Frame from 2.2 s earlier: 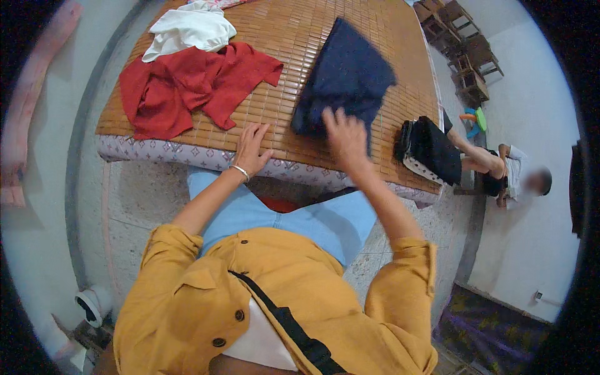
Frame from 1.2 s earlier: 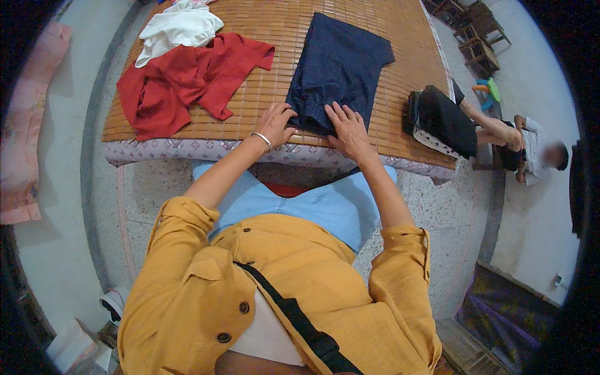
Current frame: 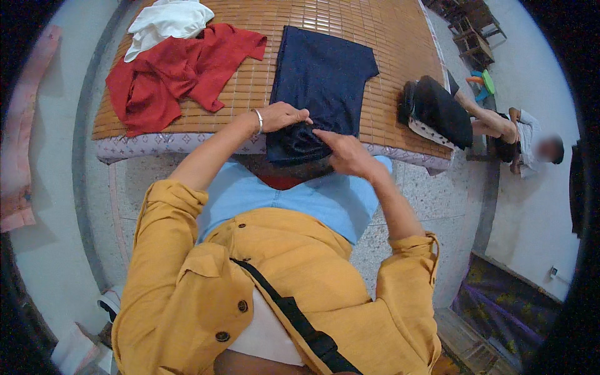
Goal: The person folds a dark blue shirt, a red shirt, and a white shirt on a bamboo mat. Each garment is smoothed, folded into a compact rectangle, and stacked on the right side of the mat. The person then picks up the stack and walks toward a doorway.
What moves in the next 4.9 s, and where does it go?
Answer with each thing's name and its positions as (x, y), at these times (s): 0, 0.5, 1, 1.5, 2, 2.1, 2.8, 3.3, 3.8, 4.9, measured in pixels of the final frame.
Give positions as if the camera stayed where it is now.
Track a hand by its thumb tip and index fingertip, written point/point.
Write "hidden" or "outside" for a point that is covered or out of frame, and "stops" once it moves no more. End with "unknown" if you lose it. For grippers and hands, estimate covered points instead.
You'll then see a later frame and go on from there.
dark blue garment: (320, 92) (325, 83) (327, 84) (325, 81) (324, 83) (325, 84) (324, 83) (325, 80) (314, 105) (314, 85)
left hand: (306, 115)/(306, 124) (284, 119)/(285, 91) (287, 94)/(280, 85) (281, 117)/(277, 98) (276, 115)/(272, 100) (272, 108)/(271, 96) (283, 137)/(302, 97) (281, 125)/(296, 87) (268, 137)/(294, 115) (278, 89)/(273, 88)
right hand: (337, 153)/(318, 130) (340, 98)/(324, 85) (312, 130)/(304, 118) (335, 113)/(362, 102) (353, 116)/(363, 108) (358, 113)/(366, 104) (314, 139)/(314, 102) (335, 133)/(328, 98) (341, 158)/(328, 124) (351, 89)/(358, 90)

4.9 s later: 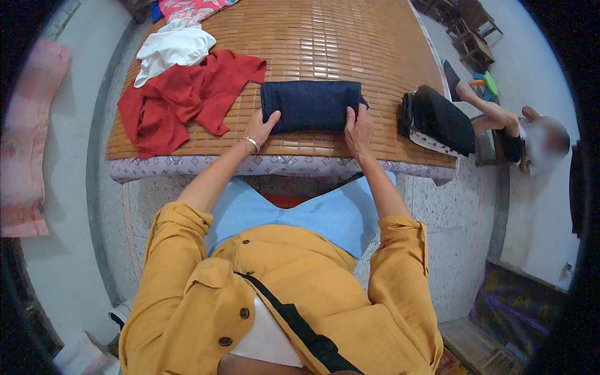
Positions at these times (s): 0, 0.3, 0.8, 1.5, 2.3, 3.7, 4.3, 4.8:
dark blue garment: (312, 106) (310, 107) (309, 109) (310, 118) (293, 146) (453, 122) stops
red button-up shirt: (182, 97) (182, 97) (182, 97) (182, 97) (182, 97) (187, 97) (223, 140) (248, 170)
left hand: (279, 111)/(275, 111) (277, 101)/(270, 102) (280, 101)/(270, 103) (279, 102)/(272, 103) (241, 127)/(236, 115) (221, 126)/(216, 110) (319, 193)/(320, 176) (225, 162)/(234, 133)
right hand: (349, 107)/(356, 107) (351, 99)/(354, 100) (342, 101)/(352, 90) (304, 97)/(319, 93) (301, 130)/(302, 124) (430, 140)/(425, 141) (306, 135)/(302, 126) (336, 214)/(315, 187)

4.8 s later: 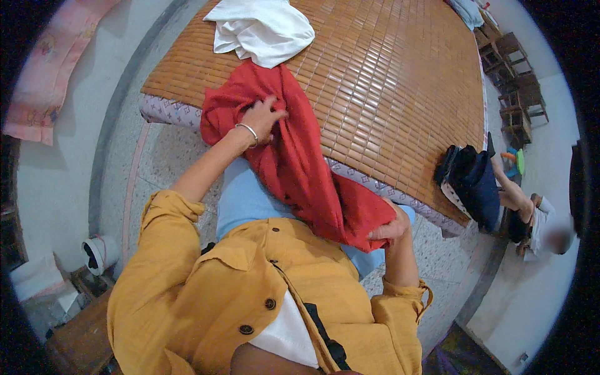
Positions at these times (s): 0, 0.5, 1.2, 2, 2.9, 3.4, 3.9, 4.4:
red button-up shirt: (295, 159) (397, 142) (379, 102) (335, 95) (337, 109) (327, 108) (320, 115) (321, 117)
left hand: (268, 141)/(289, 116) (340, 137)/(359, 123) (318, 131)/(329, 134) (265, 108)/(250, 85) (292, 107)/(289, 99) (253, 97)/(251, 87) (235, 110)/(234, 102) (240, 128)/(240, 119)
right hand: (369, 233)/(358, 201) (509, 163)/(504, 143) (325, 163)/(321, 148) (360, 144)/(362, 129) (351, 150)/(359, 144) (387, 130)/(401, 120) (405, 171)/(408, 166) (388, 129)/(397, 128)

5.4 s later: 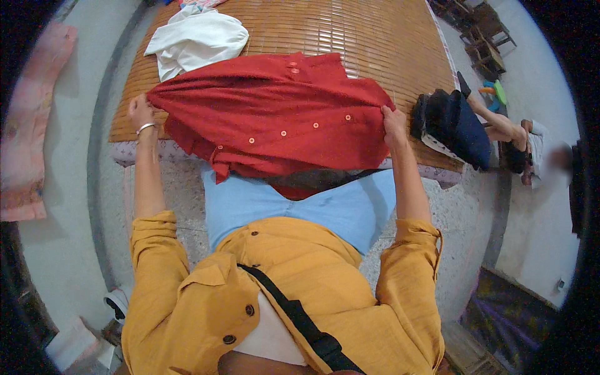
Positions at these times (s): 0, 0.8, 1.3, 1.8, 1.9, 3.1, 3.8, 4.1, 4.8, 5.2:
red button-up shirt: (277, 114) (253, 113) (256, 115) (244, 115) (248, 115) (397, 1) (314, 99) (312, 106) (302, 114) (316, 102)
left hand: (146, 98)/(148, 98) (294, 133)/(296, 125) (272, 130)/(274, 119) (208, 104)/(214, 89) (214, 111)/(216, 95) unknown
right hand: (379, 106)/(375, 104) (289, 167)/(280, 158) (317, 103)/(317, 94) (321, 77)/(315, 72) (338, 71)/(331, 67) unknown

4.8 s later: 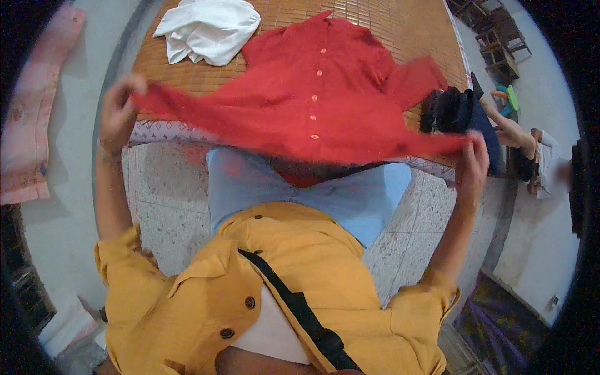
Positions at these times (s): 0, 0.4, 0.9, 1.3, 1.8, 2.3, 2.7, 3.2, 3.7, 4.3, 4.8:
red button-up shirt: (314, 98) (329, 90) (339, 83) (339, 80) (337, 79) (326, 82) (338, 72) (342, 50) (241, 72) (256, 103) (263, 104)
left hand: (139, 98)/(144, 91) (259, 37)/(264, 34) (316, 74)/(319, 59) (314, 86)/(320, 69) (316, 89)/(325, 77) (295, 46)/(302, 39) (322, 14)/(333, 7) outside (100, 27)/(99, 28) (103, 127)/(100, 127) (118, 126)/(115, 125)
right hand: (467, 139)/(461, 134) (422, 85)/(424, 91) (319, 70)/(321, 69) (325, 84)/(322, 74) (328, 90)/(328, 81) (345, 90)/(353, 76) (256, 103)/(267, 78) (328, 66)/(339, 63) (365, 108)/(361, 83) (391, 112)/(393, 99) (384, 100)/(382, 105)

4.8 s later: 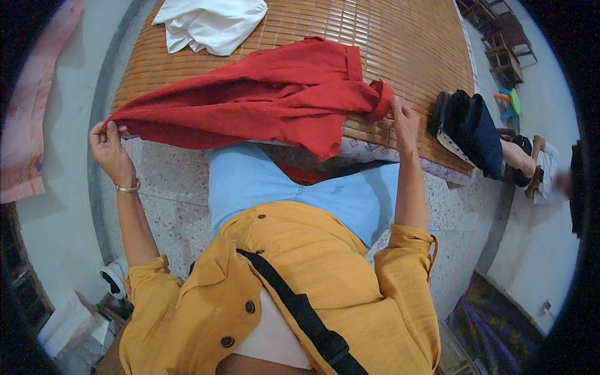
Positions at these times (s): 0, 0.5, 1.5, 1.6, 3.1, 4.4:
red button-up shirt: (267, 98) (270, 99) (268, 100) (269, 100) (258, 78) (275, 53)
left hand: (111, 122)/(108, 121) (112, 121)/(109, 120) (115, 119)/(112, 117) (116, 118)/(112, 116) (50, 102)/(51, 102) outside
right hand: (392, 99)/(389, 103) (412, 95)/(419, 92) (391, 116)/(391, 103) (396, 115)/(396, 104) (455, 68)/(459, 47) (478, 32)/(482, 30)

